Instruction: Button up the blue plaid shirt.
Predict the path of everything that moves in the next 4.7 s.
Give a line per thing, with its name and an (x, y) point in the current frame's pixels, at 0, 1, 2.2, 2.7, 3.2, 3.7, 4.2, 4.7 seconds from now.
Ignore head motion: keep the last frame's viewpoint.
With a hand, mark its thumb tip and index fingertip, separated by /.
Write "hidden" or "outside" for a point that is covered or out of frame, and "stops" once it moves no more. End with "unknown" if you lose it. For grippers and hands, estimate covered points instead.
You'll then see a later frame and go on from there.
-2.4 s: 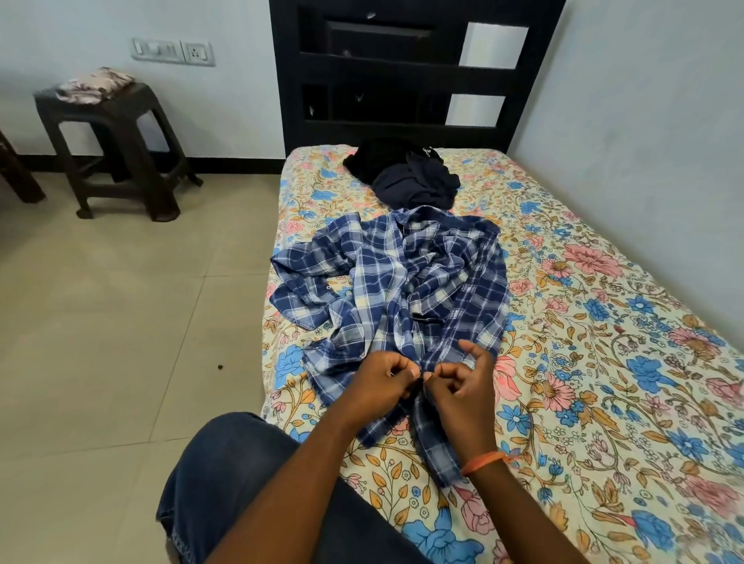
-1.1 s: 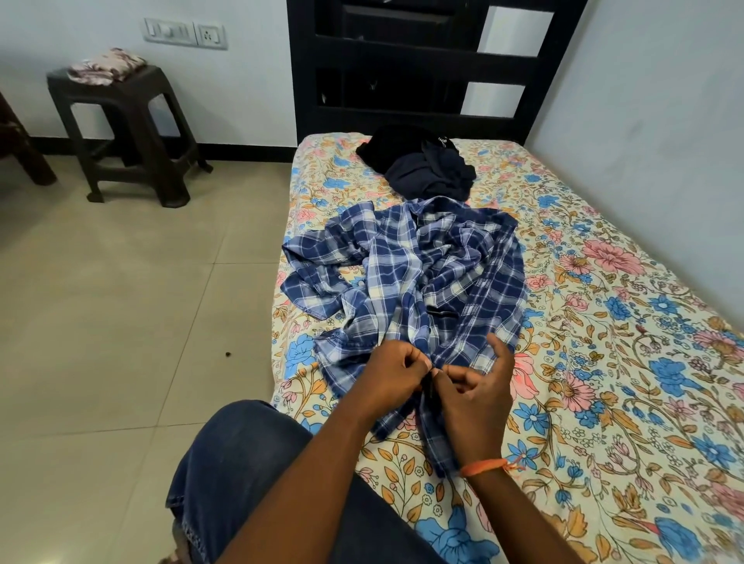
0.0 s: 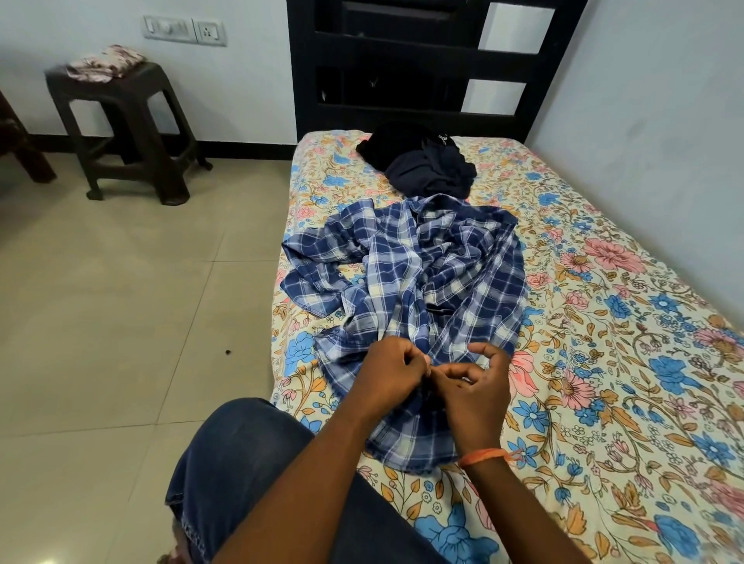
left hand: (422, 356)/(425, 372) (427, 336)/(425, 326) (407, 336)/(399, 335) (396, 339)/(399, 333) (430, 346)/(435, 355) (429, 348)/(434, 358) (422, 349)/(429, 360) (426, 349)/(426, 364)
right hand: (429, 367)/(468, 347) (435, 341)/(438, 349) (442, 354)/(449, 344) (449, 350)/(448, 351) (444, 352)/(443, 361) (443, 358)/(441, 361) (447, 362)/(441, 356) (437, 360)/(438, 362)

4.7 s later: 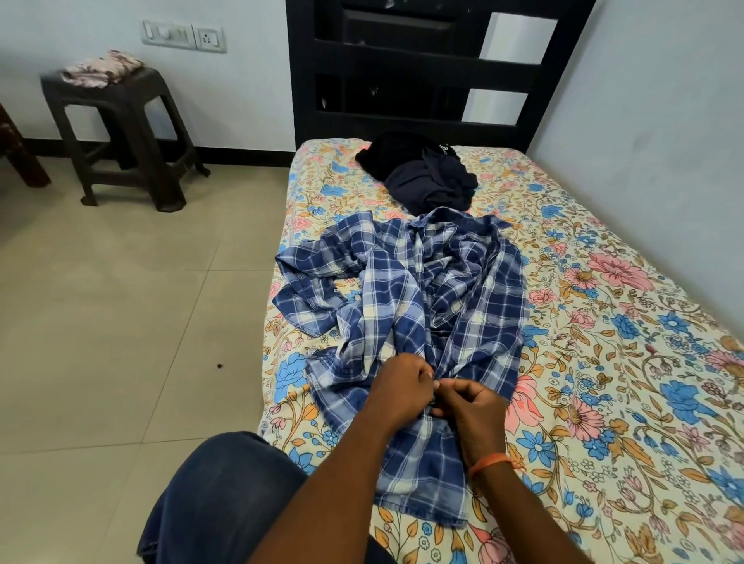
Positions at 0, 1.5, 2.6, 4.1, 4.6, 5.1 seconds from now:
left hand: (425, 373)/(425, 390) (424, 369)/(425, 385) (426, 376)/(426, 356) (426, 336)/(430, 347) (427, 375)/(437, 389) (430, 370)/(437, 384)
right hand: (436, 385)/(437, 387) (436, 383)/(437, 382) (456, 363)/(450, 359) (466, 352)/(462, 355) (447, 379)/(442, 378) (449, 379)/(439, 382)

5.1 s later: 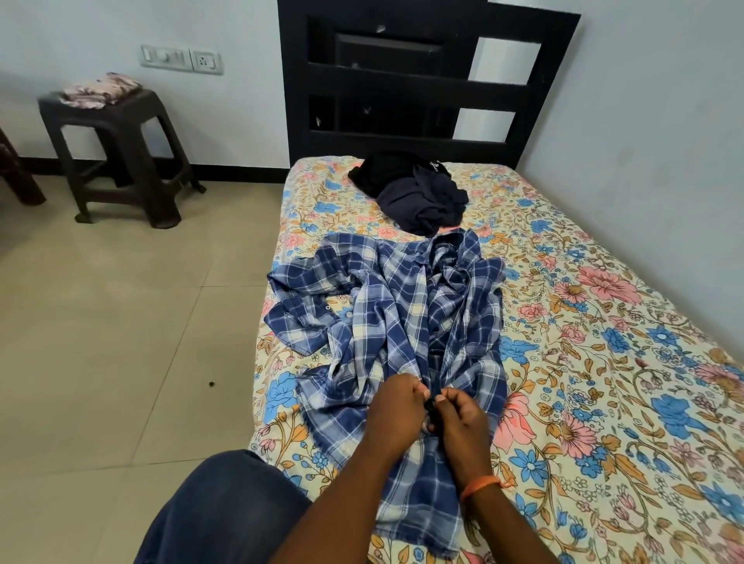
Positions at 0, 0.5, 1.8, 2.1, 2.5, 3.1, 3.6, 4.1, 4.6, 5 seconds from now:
left hand: (420, 388)/(427, 402) (420, 388)/(427, 402) (417, 383)/(419, 396) (420, 379)/(423, 393) (418, 388)/(415, 376) (415, 353)/(415, 349) (402, 343)/(406, 356) (422, 369)/(427, 382) (416, 374)/(426, 386) (425, 367)/(432, 382)
right hand: (440, 397)/(431, 400) (443, 398)/(433, 397) (433, 395)/(429, 409) (435, 393)/(429, 399) (448, 379)/(447, 382) (423, 350)/(446, 360) (453, 355)/(455, 357) (440, 377)/(439, 374) (440, 385)/(435, 380) (433, 384)/(434, 381)

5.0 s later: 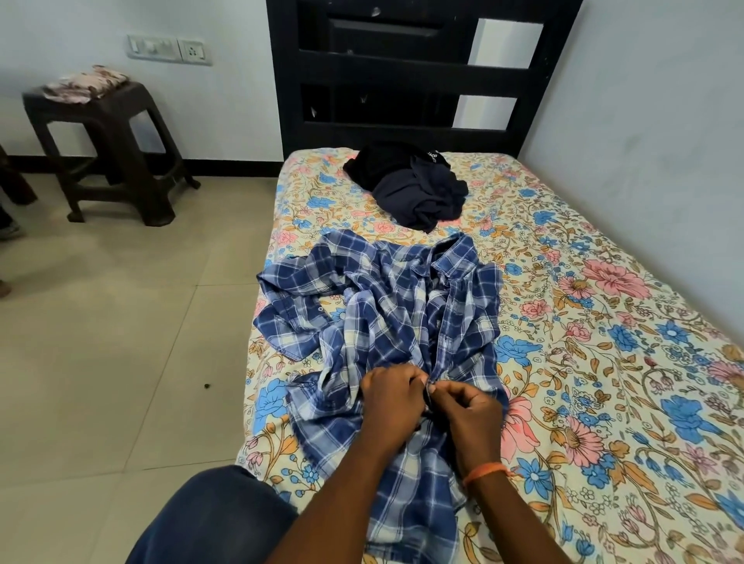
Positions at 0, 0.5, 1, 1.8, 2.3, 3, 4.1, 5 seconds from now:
left hand: (421, 372)/(428, 388) (429, 373)/(427, 385) (424, 367)/(424, 377) (435, 340)/(413, 351) (384, 347)/(378, 363) (391, 328)/(391, 354) (423, 374)/(430, 380) (423, 376)/(431, 386)
right hand: (430, 390)/(432, 387) (435, 391)/(430, 389) (437, 385)/(436, 380) (438, 349)/(451, 351) (436, 356)/(447, 360) (442, 341)/(451, 363) (436, 381)/(433, 384) (431, 383)/(431, 382)

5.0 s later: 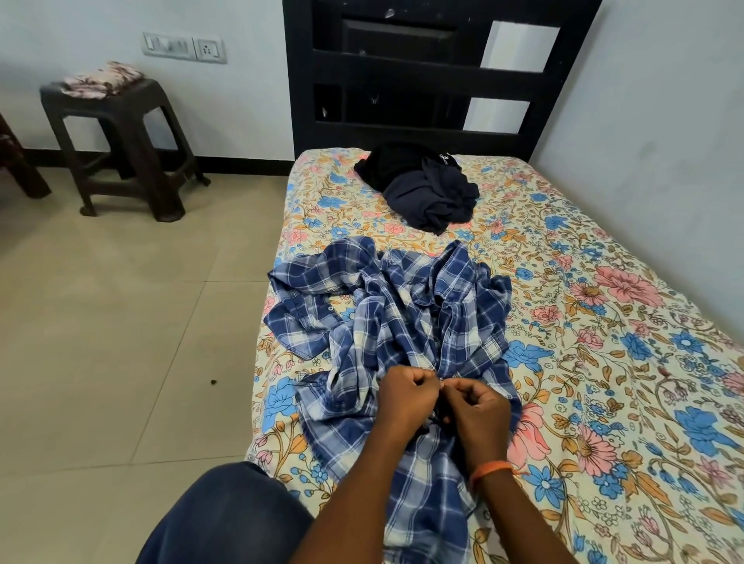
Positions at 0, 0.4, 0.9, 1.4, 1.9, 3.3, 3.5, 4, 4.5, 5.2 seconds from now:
blue plaid shirt: (415, 361) (414, 359) (414, 357) (416, 348) (415, 348) (404, 347) (405, 347) (404, 347) (407, 348) (398, 367)
left hand: (433, 379)/(441, 389) (433, 376)/(440, 386) (429, 371)/(435, 380) (437, 356)/(445, 330) (413, 333)/(418, 340) (424, 347)/(433, 355) (427, 348)/(434, 356) (424, 349)/(432, 367) (426, 360)/(427, 353) (399, 372)/(399, 383)
right hand: (441, 386)/(442, 385) (440, 385)/(439, 387) (444, 385)/(439, 388) (444, 310)/(457, 323) (461, 341)/(456, 345) (444, 359)/(434, 357) (439, 361)/(439, 358) (438, 362)/(435, 363) (448, 360)/(448, 358) (424, 382)/(424, 377)

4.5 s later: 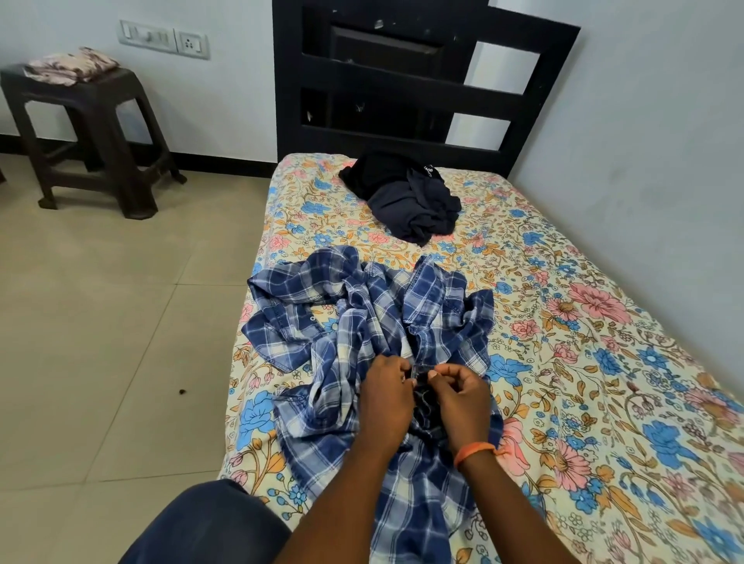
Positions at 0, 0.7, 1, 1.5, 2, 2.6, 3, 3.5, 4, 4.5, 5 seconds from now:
blue plaid shirt: (391, 362) (384, 383) (364, 364) (354, 350) (361, 378) (396, 393) (396, 400) (391, 409) stops
left hand: (409, 375)/(411, 367) (385, 388)/(384, 399) (337, 407)/(330, 416) (280, 330)/(271, 331) (288, 341)/(292, 344) (330, 470)/(330, 456) (289, 443)/(298, 395) (350, 476)/(333, 451) (330, 466)/(341, 467) (306, 477)/(318, 459) (343, 479)/(346, 496)
right hand: (432, 375)/(431, 372) (409, 398)/(409, 393) (385, 403)/(387, 405) (287, 335)/(307, 315) (309, 338)/(312, 353) (359, 446)/(388, 438) (336, 488)/(381, 480) (394, 467)/(399, 444) (410, 473)/(421, 459) (426, 475)/(423, 470) (375, 494)/(365, 481)

